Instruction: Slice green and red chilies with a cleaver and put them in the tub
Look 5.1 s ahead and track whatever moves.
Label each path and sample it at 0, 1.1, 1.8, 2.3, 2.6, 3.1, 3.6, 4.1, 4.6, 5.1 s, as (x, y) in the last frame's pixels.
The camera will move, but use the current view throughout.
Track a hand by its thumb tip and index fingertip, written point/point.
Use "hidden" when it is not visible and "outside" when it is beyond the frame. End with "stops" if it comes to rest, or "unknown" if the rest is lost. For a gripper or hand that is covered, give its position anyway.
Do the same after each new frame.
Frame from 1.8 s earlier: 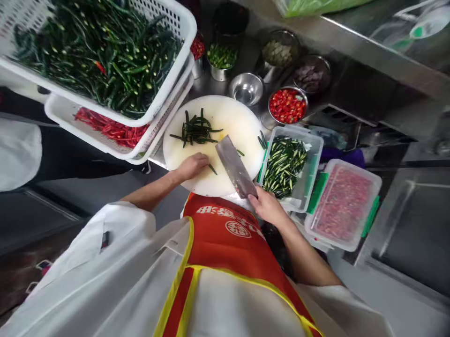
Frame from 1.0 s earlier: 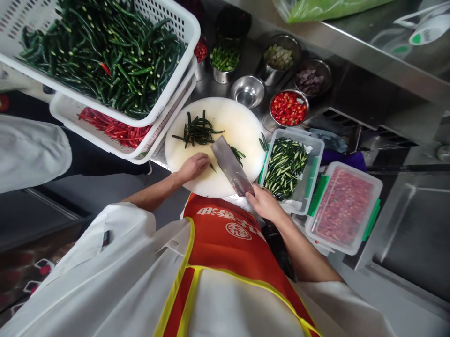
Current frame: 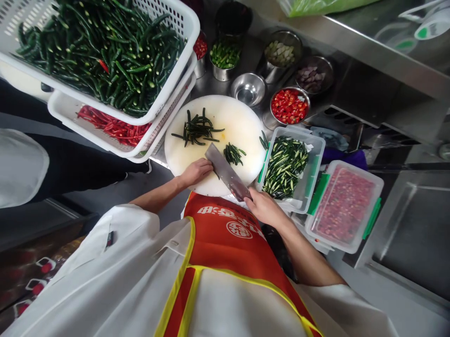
steel cleaver: (228, 172) (236, 171) (224, 170) (216, 165) (227, 162) (231, 167) (230, 170) (229, 173) (230, 175) (226, 163)
green chili: hidden (202, 155) (208, 166) (207, 166) (205, 163) hidden hidden hidden hidden hidden
green chili: hidden hidden hidden hidden hidden (185, 143) (209, 162) (211, 165) (211, 165) (208, 164)
left hand: (211, 171)/(214, 171) (203, 157)/(204, 158) (209, 169)/(210, 169) (209, 170)/(210, 169) (196, 154)/(197, 154) (182, 144)/(186, 139) (214, 172)/(216, 170) (210, 170)/(213, 169) (211, 169)/(213, 169) (194, 155)/(199, 153)
right hand: (246, 197)/(245, 197) (250, 197)/(250, 198) (244, 194)/(244, 196) (236, 186)/(238, 188) (244, 186)/(245, 189) (245, 192)/(246, 194) (246, 195)/(246, 195) (248, 197)/(247, 198) (248, 197)/(247, 198) (242, 188)/(243, 190)

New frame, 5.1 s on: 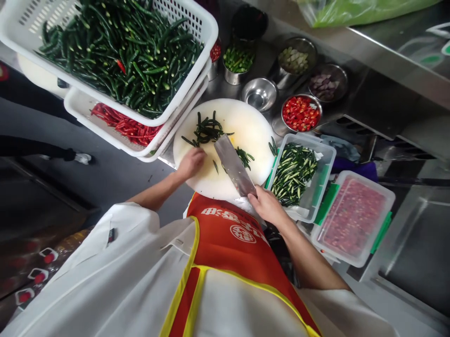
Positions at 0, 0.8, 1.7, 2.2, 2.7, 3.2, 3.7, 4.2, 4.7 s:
steel cleaver: (234, 167) (230, 179) (238, 172) (236, 175) (230, 177) (231, 174) (235, 174) (224, 179) (216, 169)
green chili: (189, 141) (214, 173) (213, 173) hidden hidden hidden hidden hidden hidden
green chili: hidden (196, 145) (196, 145) (205, 164) (213, 171) hidden hidden hidden hidden
green chili: hidden hidden hidden hidden hidden (199, 147) (208, 172) stops
left hand: (202, 157)/(208, 155) (214, 177)/(217, 177) (204, 165)/(206, 165) (202, 162)/(206, 162) (209, 172)/(214, 172) (200, 153)/(206, 152) (211, 180)/(213, 180) (209, 176)/(212, 175) (208, 177)/(210, 177)
right hand: (249, 193)/(249, 195) (248, 203)/(248, 205) (253, 201)/(253, 202) (253, 201)/(252, 202) (251, 200)/(252, 202) (248, 200)/(249, 202) (251, 199)/(250, 199) (244, 204)/(243, 203) (232, 194)/(232, 193)

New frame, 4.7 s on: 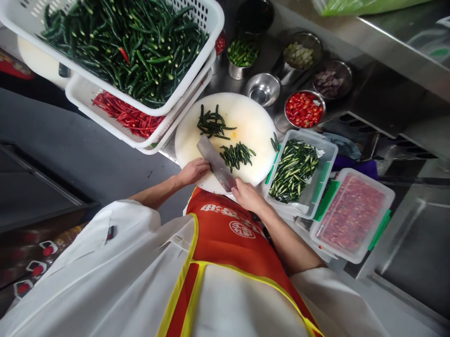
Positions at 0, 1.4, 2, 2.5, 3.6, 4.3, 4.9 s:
steel cleaver: (217, 164) (228, 172) (230, 170) (236, 166) (231, 167) (228, 173) (231, 164)
green chili: hidden (195, 130) (195, 131) (213, 165) (215, 163) hidden hidden
green chili: hidden hidden hidden (197, 131) (197, 131) (213, 169) (212, 168)
left hand: (208, 171)/(210, 172) (211, 169)/(214, 169) (201, 143)/(203, 141) (208, 164)/(213, 163) (202, 143)/(207, 143) (212, 169)/(214, 170) (204, 149)/(206, 150)
right hand: (232, 189)/(232, 188) (248, 197)/(247, 198) (245, 195)/(245, 196) (250, 192)/(249, 192) (244, 194)/(243, 194) (247, 197)/(247, 198) (243, 191)/(244, 193)

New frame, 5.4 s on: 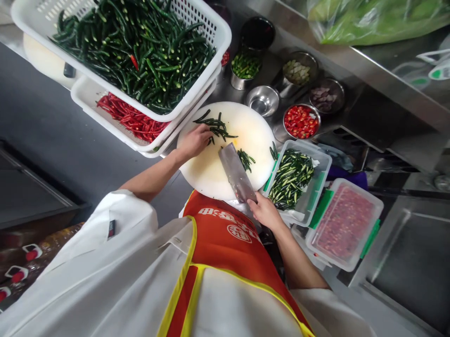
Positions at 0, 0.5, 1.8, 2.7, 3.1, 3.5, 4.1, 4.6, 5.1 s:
steel cleaver: (237, 174) (233, 176) (212, 170) (231, 181) (235, 174) (229, 177) (232, 169) (236, 174) (233, 174)
green chili: (210, 139) (212, 169) (207, 173) hidden hidden hidden hidden hidden hidden
green chili: hidden hidden hidden (205, 134) (216, 170) (216, 174) (212, 168) hidden hidden
green chili: hidden hidden hidden hidden (209, 133) (209, 133) (209, 133) (204, 133) (218, 174)
left hand: (208, 139)/(214, 138) (212, 170)/(213, 172) (205, 175)/(208, 175) (202, 135)/(205, 135) (214, 167)/(216, 168) (215, 173)/(216, 174) (208, 148)/(211, 148) (200, 140)/(200, 138) (215, 174)/(217, 175)
right hand: (248, 200)/(249, 202) (247, 202)/(247, 204) (229, 195)/(230, 196) (246, 205)/(247, 209) (248, 200)/(248, 203) (248, 203)/(247, 204) (244, 197)/(244, 200) (248, 199)/(248, 203) (248, 201)/(248, 203)

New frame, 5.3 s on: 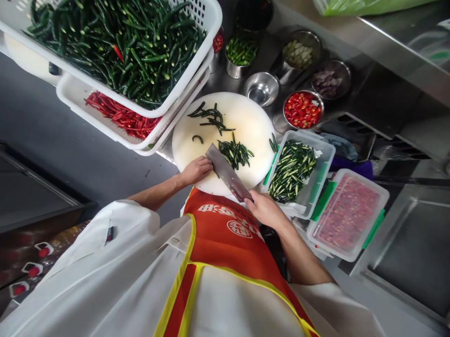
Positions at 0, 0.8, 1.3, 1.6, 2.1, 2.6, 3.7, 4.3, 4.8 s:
steel cleaver: (228, 173) (228, 172) (227, 170) (226, 172) (236, 174) (231, 173) (228, 162) (235, 170) (225, 171)
curved green chili: (198, 138) (198, 137) (209, 165) (211, 166) (212, 163) hidden hidden hidden hidden
green chili: hidden hidden hidden hidden (219, 129) (216, 124) (211, 166) (208, 161) (213, 165)
left hand: (212, 170)/(214, 170) (197, 141)/(202, 140) (209, 165)/(212, 166) (210, 167)/(211, 169) (217, 130)/(220, 131) (212, 128)/(215, 125) (212, 161)/(213, 163) (208, 160)/(207, 164) (211, 169)/(214, 170)
right hand: (246, 198)/(246, 199) (245, 198)/(246, 200) (243, 196)/(244, 198) (239, 196)/(240, 199) (251, 201)/(250, 203) (246, 197)/(247, 201) (241, 188)/(241, 192) (245, 196)/(246, 201) (239, 195)/(240, 198)

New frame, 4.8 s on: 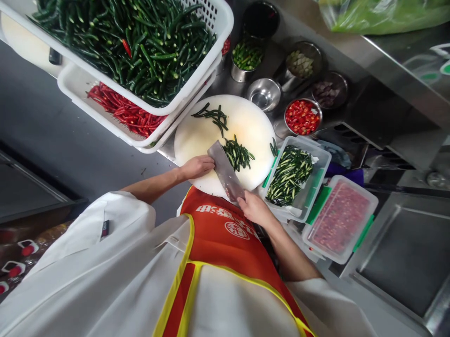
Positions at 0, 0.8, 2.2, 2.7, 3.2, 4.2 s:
steel cleaver: (226, 172) (234, 178) (227, 183) (234, 168) (230, 174) (228, 177)
green chili: hidden hidden (222, 124) (213, 165) (214, 165) hidden
left hand: (212, 170)/(215, 171) (202, 136)/(206, 138) (219, 126)/(223, 127) (211, 165)/(215, 166) (212, 167)/(215, 167) (219, 120)/(220, 117)
right hand: (239, 197)/(240, 200) (246, 203)/(247, 208) (245, 207)/(249, 213) (245, 194)/(247, 199) (245, 197)/(246, 202) (240, 201)/(239, 206)

